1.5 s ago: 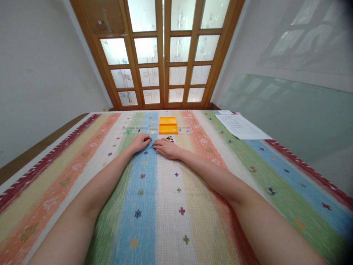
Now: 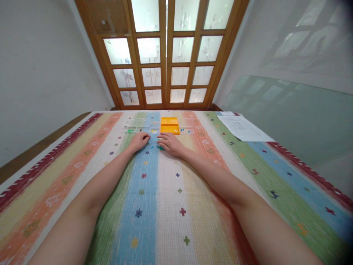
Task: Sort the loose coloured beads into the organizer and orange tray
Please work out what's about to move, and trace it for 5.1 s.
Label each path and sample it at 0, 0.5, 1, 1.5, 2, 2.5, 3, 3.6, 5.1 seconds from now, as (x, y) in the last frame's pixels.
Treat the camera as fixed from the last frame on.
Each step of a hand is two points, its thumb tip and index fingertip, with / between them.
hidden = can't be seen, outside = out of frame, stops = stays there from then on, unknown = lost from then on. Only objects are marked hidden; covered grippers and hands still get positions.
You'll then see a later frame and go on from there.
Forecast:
blue bead: hidden hidden (159, 135) (187, 126) hidden hidden hidden (189, 131) (189, 131)
dark brown bead: hidden hidden hidden hidden hidden (170, 137) (141, 126) hidden hidden
left hand: (149, 138)/(150, 139) (149, 138)/(150, 140) (150, 139)/(151, 140) (154, 141)/(157, 138) (168, 139)/(172, 139) (169, 137)/(170, 138) (144, 125)/(145, 126) (145, 129)/(147, 128) (151, 133)/(154, 132)
right hand: (160, 144)/(157, 143) (156, 154)/(150, 151) (163, 141)/(158, 137) (188, 126)/(186, 127) (184, 127)/(182, 127) (181, 128)/(179, 128) (177, 130)/(175, 130) (169, 138)/(169, 141) (167, 139)/(164, 141)

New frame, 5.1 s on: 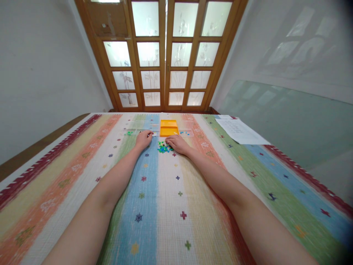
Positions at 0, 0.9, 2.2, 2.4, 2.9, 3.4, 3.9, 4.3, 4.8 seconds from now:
left hand: (151, 135)/(154, 134) (150, 135)/(152, 136) (155, 139)/(157, 140) stops
right hand: (167, 141)/(164, 143) (161, 135)/(158, 134) (172, 143)/(169, 144) (172, 144)/(169, 144) (171, 144)/(170, 144) (170, 144)/(168, 144) (170, 144)/(170, 145) (171, 143)/(170, 144) (170, 141)/(169, 141)

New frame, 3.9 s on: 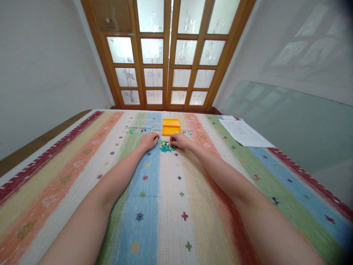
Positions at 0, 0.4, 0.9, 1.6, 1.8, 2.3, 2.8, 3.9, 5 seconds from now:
pale yellow bead: hidden hidden (170, 139) (159, 126) (157, 133) hidden hidden hidden hidden
green bead: hidden hidden hidden hidden hidden (161, 140) (156, 134) (130, 126) (132, 131)
blue bead: hidden hidden hidden hidden hidden hidden hidden (163, 147) (185, 129)
left hand: (158, 138)/(159, 140) (157, 138)/(159, 139) (157, 137)/(159, 138) (151, 134)/(154, 134) (155, 136)/(158, 136) (159, 142)/(162, 142) (155, 136)/(157, 136) (130, 129)/(130, 124) (156, 138)/(159, 138)
right hand: (172, 144)/(172, 144) (173, 142)/(172, 143) (172, 140)/(171, 140) (163, 129)/(159, 127) (165, 134)/(162, 134) (171, 140)/(168, 141) (170, 144)/(167, 145) (165, 151)/(162, 150) (186, 130)/(184, 130)

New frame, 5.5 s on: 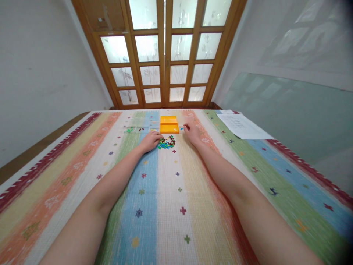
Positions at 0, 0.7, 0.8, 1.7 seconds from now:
green bead: hidden (163, 141) (163, 141) (127, 126)
left hand: (160, 140)/(165, 139) (162, 141)/(166, 142) (162, 140)/(166, 141) (129, 129)/(129, 124)
right hand: (186, 127)/(183, 127) (182, 130)/(179, 129) stops

